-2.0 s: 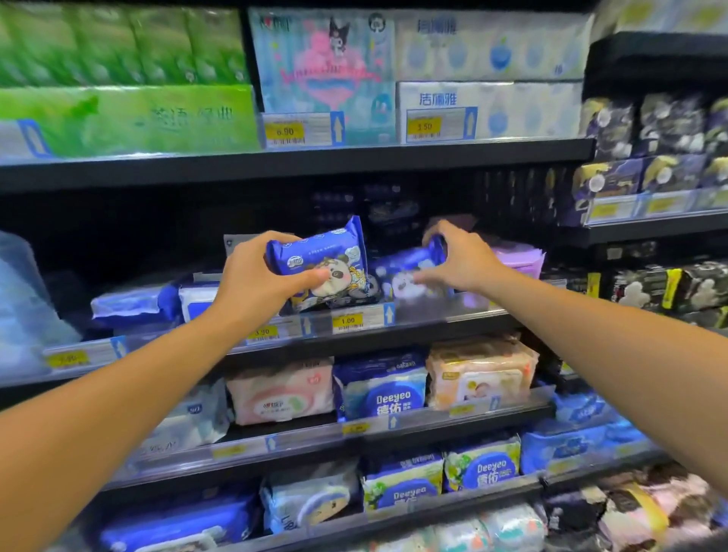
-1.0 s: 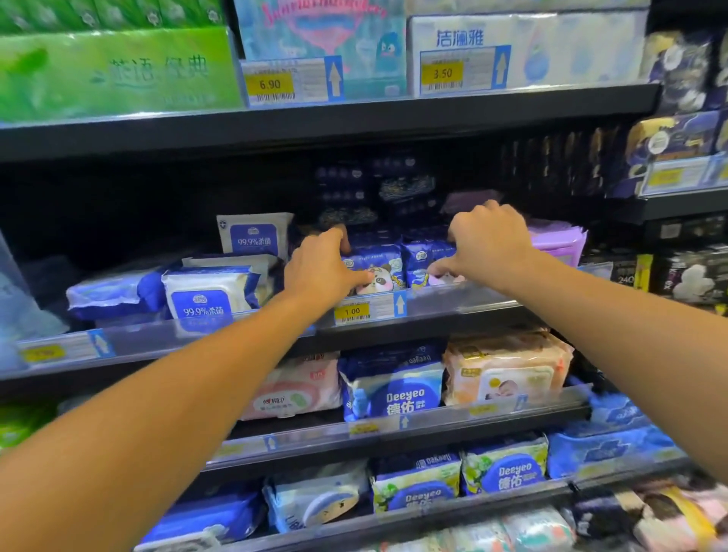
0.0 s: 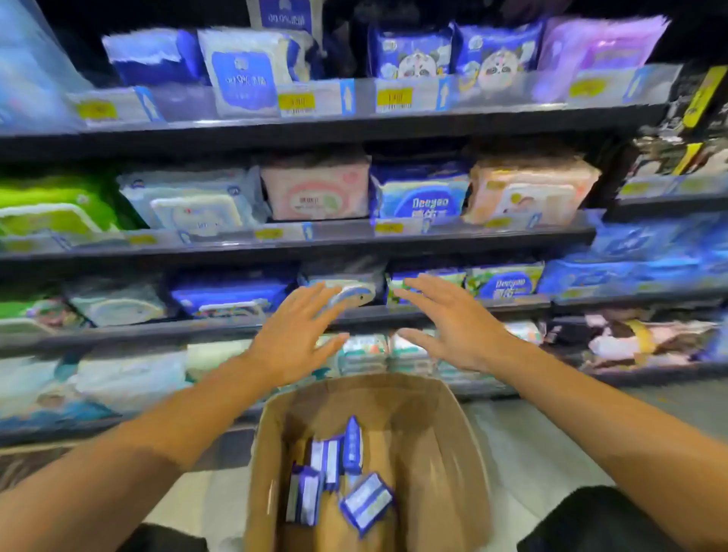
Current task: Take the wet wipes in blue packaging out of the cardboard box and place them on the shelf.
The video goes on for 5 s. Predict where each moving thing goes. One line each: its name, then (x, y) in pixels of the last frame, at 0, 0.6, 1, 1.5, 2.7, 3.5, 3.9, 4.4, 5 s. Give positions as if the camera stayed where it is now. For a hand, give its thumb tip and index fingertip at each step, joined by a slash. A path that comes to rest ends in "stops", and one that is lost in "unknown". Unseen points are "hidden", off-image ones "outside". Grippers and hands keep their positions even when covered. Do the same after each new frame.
blue panda wet wipes pack: (303, 496) (303, 496) (304, 481) (309, 493) (312, 516) (332, 479) (348, 373) (372, 159) (359, 51)
blue panda wet wipes pack: (366, 503) (366, 503) (366, 503) (366, 503) (368, 514) (384, 467) (422, 379) (504, 162) (487, 36)
left hand: (344, 336)/(344, 308) (320, 507)/(313, 484) (320, 513)/(294, 488) (325, 480)/(298, 485) (324, 529)/(291, 513) (336, 488)/(317, 480) (347, 382)/(334, 366) (370, 169)/(358, 144) (359, 53)/(329, 29)
right hand: (400, 331)/(399, 295) (373, 486)/(373, 452) (375, 514)/(378, 482) (381, 539)/(384, 506) (365, 526)/(369, 510) (382, 484)/(388, 474) (425, 401)/(431, 370) (518, 188)/(518, 137) (511, 52)/outside

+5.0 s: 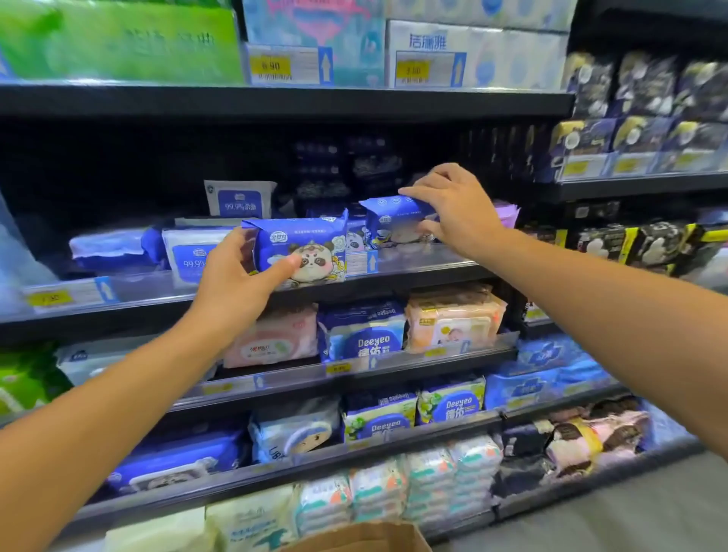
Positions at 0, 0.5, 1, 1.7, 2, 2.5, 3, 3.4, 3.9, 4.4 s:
blue panda wet wipes pack: (299, 250) (321, 228) (338, 231) (341, 237) stops
blue panda wet wipes pack: (398, 221) (391, 236) (398, 236) (411, 232) stops
left hand: (299, 255)/(274, 234) (319, 230)/(301, 212) (334, 237)/(315, 224) (361, 277)/(350, 231) (365, 279)/(352, 227) (328, 458)/(325, 404) outside outside outside outside
right hand: (418, 231)/(409, 189) (400, 239)/(404, 208) (398, 237)/(406, 211) (391, 276)/(398, 229) (393, 278)/(395, 225) (382, 426)/(376, 385) outside outside outside outside

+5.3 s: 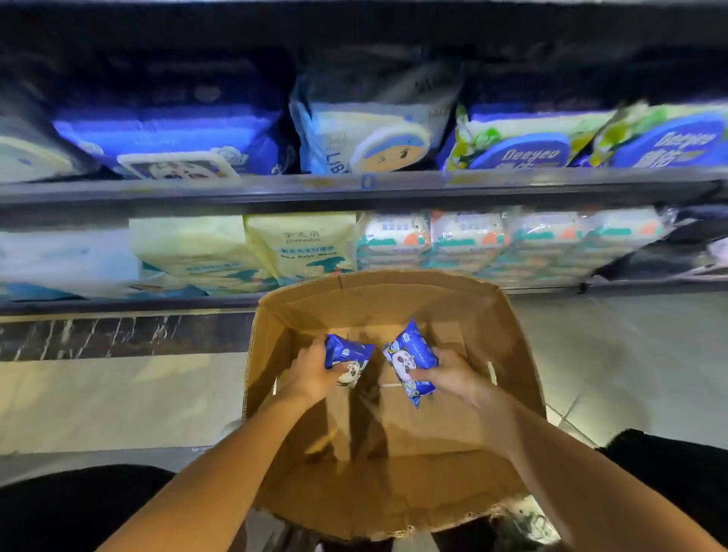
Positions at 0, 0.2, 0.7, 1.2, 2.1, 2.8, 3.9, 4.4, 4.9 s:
blue panda wet wipes pack: (348, 359) (358, 325) (417, 201) hidden hidden hidden hidden hidden hidden
blue panda wet wipes pack: (411, 361) (440, 332) (694, 270) hidden hidden hidden hidden hidden hidden
left hand: (346, 366)/(331, 347) (357, 337)/(340, 310) (425, 246)/(369, 190) unknown
right hand: (409, 378)/(412, 366) (435, 359)/(443, 339) (677, 352)/(717, 275) unknown

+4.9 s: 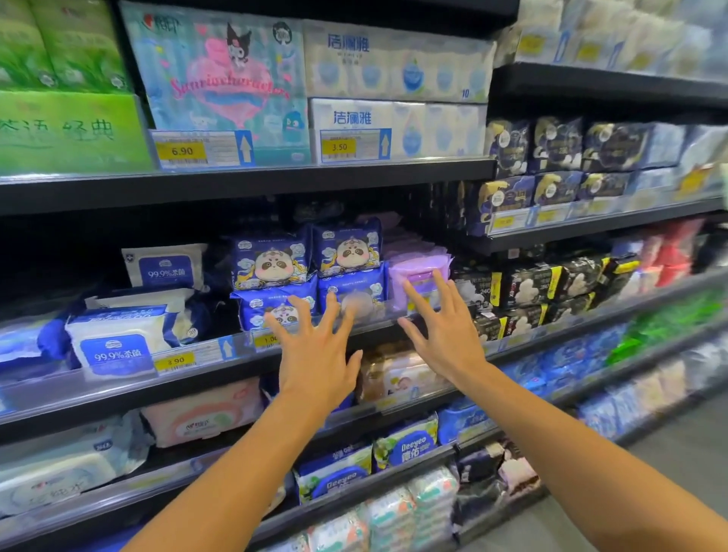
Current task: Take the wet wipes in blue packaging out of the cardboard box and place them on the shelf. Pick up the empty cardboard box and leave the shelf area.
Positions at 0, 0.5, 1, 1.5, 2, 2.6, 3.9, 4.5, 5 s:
left hand: (363, 345)/(352, 294) (327, 460)/(320, 410) (333, 430)/(319, 379) (228, 433)/(214, 411) (129, 474)/(113, 443) (102, 482)/(91, 442) outside outside outside
right hand: (403, 320)/(410, 282) (411, 412)/(405, 374) (393, 399)/(395, 361) (287, 432)/(289, 400) (287, 443)/(289, 404) (289, 448)/(287, 403) outside outside outside

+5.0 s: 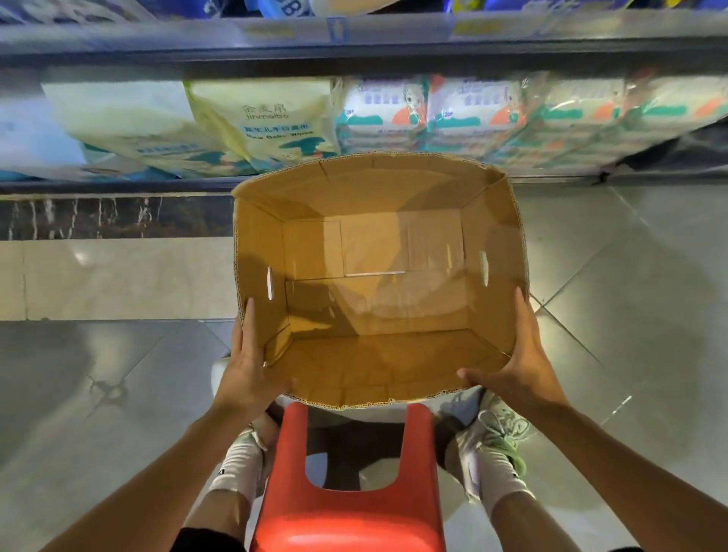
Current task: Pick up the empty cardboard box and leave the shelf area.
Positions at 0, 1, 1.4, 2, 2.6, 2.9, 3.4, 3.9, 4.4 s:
open brown cardboard box: (380, 280) outside outside hidden hidden hidden hidden hidden hidden

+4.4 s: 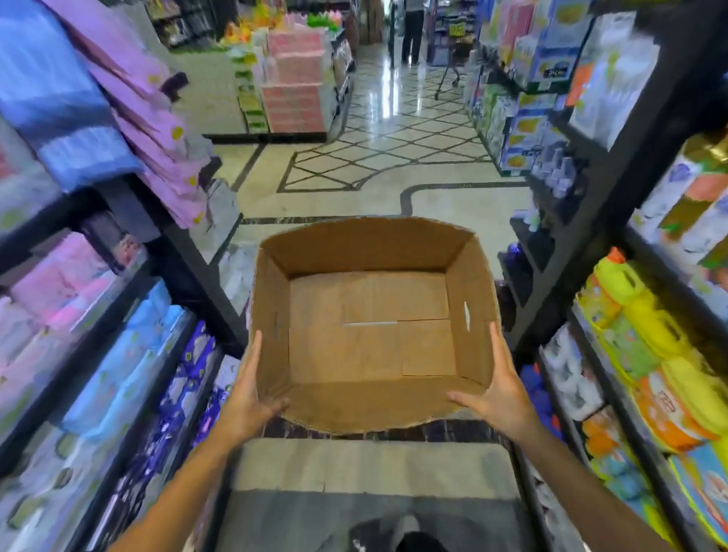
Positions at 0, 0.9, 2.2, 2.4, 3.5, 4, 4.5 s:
open brown cardboard box: (375, 326) (375, 153) (310, 102) (295, 100) (222, 142) (223, 190) (224, 205)
left hand: (292, 405)/(260, 331) (332, 193)/(317, 161) (296, 128)/(276, 112) (284, 125)/(263, 111) (231, 153)/(208, 155) (233, 202)/(216, 204) (232, 215)/(222, 221)
right hand: (446, 395)/(496, 320) (412, 183)/(435, 146) (336, 107)/(341, 89) (320, 104)/(322, 88) (242, 134)/(233, 130) (241, 180)/(232, 176) (243, 192)/(234, 192)

